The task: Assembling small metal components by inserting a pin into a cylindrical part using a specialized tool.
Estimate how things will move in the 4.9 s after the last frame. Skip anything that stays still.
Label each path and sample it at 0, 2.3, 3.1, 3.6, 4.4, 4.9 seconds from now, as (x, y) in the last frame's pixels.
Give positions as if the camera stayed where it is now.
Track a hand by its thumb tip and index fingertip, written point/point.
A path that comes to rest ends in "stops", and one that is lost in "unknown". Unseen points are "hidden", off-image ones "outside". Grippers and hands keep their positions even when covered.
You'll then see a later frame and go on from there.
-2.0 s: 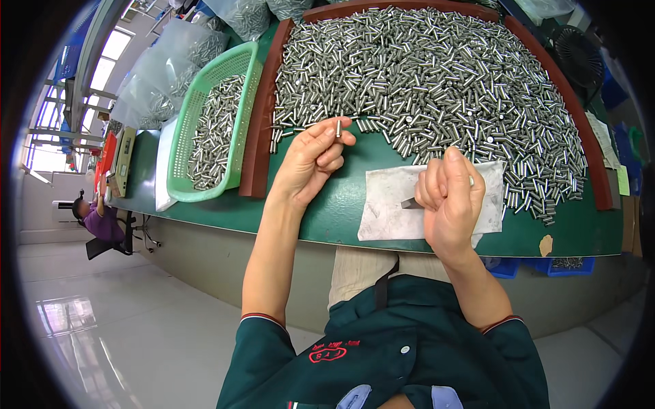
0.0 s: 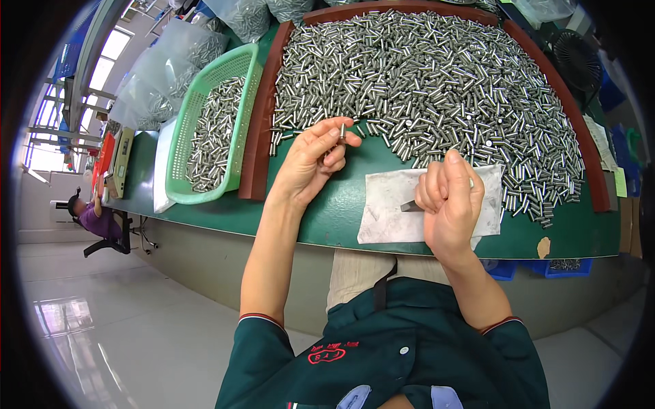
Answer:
small steel cylinder: hidden hidden (358, 127) (350, 123) (341, 120) hidden
left hand: (334, 128)/(348, 124) (328, 119)/(330, 136) (355, 133)/(353, 127) (347, 130)/(348, 122) (333, 120)/(352, 113) (334, 113)/(339, 122)

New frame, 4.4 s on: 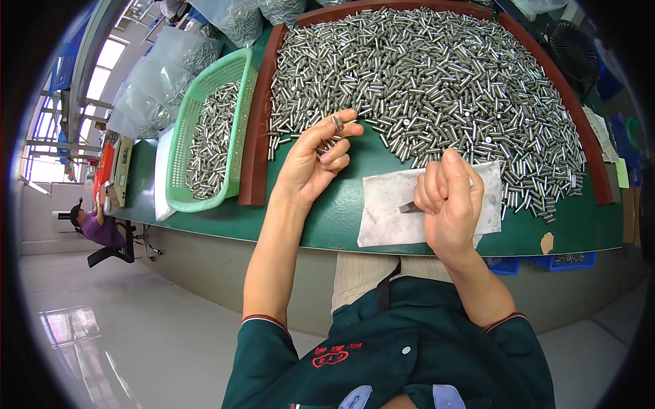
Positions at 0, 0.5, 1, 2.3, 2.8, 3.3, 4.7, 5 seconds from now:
small steel cylinder: hidden hidden hidden (320, 117) (317, 119) hidden (386, 204) (386, 204)
left hand: (329, 123)/(348, 114) (330, 116)/(336, 125) (354, 126)/(344, 127) (309, 116)/(317, 118) (305, 114)/(320, 118) (379, 192)/(370, 191) (374, 206)/(369, 205) (375, 206)/(370, 207)

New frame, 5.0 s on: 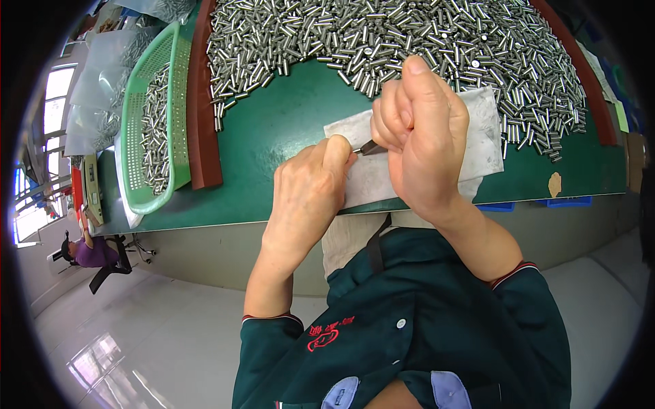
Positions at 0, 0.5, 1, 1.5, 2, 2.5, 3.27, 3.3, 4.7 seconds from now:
flat metal blade tool: (372, 147) (361, 147) (357, 146) (357, 153) (361, 151) (361, 150) (364, 145) (365, 145) (361, 151)
small steel cylinder: (356, 151) (351, 149) (337, 136) (322, 121) (305, 106) (331, 106) hidden hidden hidden
left hand: (346, 156)/(339, 158) (338, 166)/(334, 163) (270, 159)/(267, 156) (272, 116)/(265, 119) (273, 127)/(265, 116) (332, 113)/(323, 105) (248, 60)/(229, 33) (265, 51)/(241, 25) (235, 147)/(232, 143)
right hand: (416, 61)/(411, 120) (386, 76)/(389, 126) (383, 68)/(384, 118) (394, 68)/(399, 125) (392, 82)/(391, 132) (396, 80)/(399, 131) (399, 77)/(402, 128) (399, 78)/(402, 130) (406, 80)/(409, 133)

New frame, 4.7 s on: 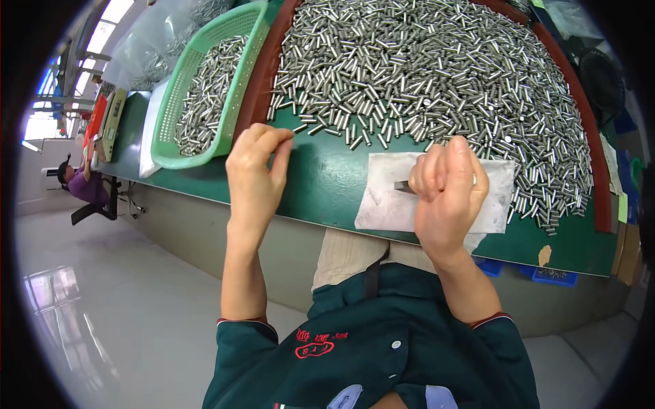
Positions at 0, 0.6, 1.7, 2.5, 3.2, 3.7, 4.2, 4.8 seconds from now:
flat metal blade tool: (403, 186) (401, 188) hidden (428, 187) stops
small steel cylinder: hidden hidden (406, 187) (407, 187) (381, 152) hidden hidden hidden
left hand: (285, 143)/(284, 138) (298, 130)/(294, 125) (392, 186)/(392, 184) (394, 188)/(394, 185) (373, 147)/(389, 144) (326, 123)/(337, 140) (358, 146)/(350, 133) (356, 137)/(354, 138)

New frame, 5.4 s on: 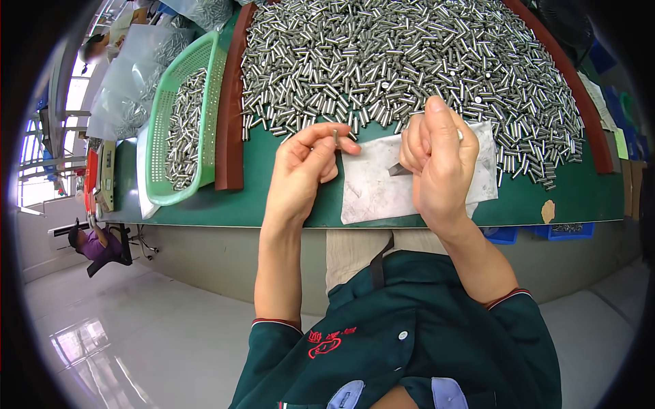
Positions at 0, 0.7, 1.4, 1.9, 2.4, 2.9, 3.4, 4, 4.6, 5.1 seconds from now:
small steel cylinder: hidden hidden (326, 131) (312, 140) hidden hidden hidden hidden hidden hidden
small steel cylinder: hidden hidden hidden hidden (323, 133) (306, 132) (304, 137) hidden hidden hidden
left hand: (332, 139)/(345, 130) (324, 137)/(312, 136) (315, 134)/(317, 133) (303, 146)/(304, 140) (316, 139)/(317, 133) (298, 132)/(310, 130) (292, 134)/(287, 148) (294, 139)/(289, 143) (304, 138)/(314, 129) (247, 127)/(270, 139)

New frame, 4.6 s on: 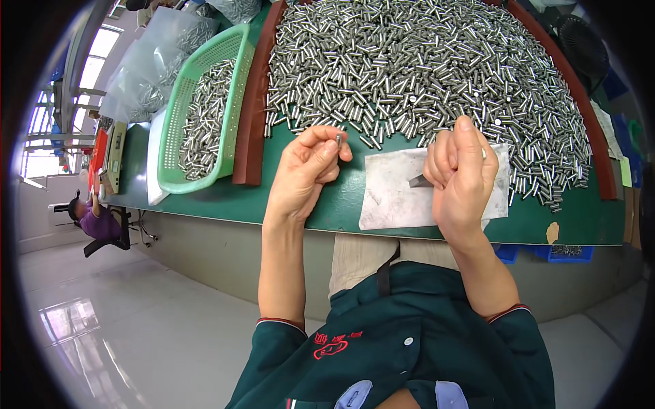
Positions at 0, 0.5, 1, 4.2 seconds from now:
left hand: (330, 142)/(340, 135) (275, 125)/(296, 139) (316, 142)/(301, 142) (346, 132)/(338, 133)

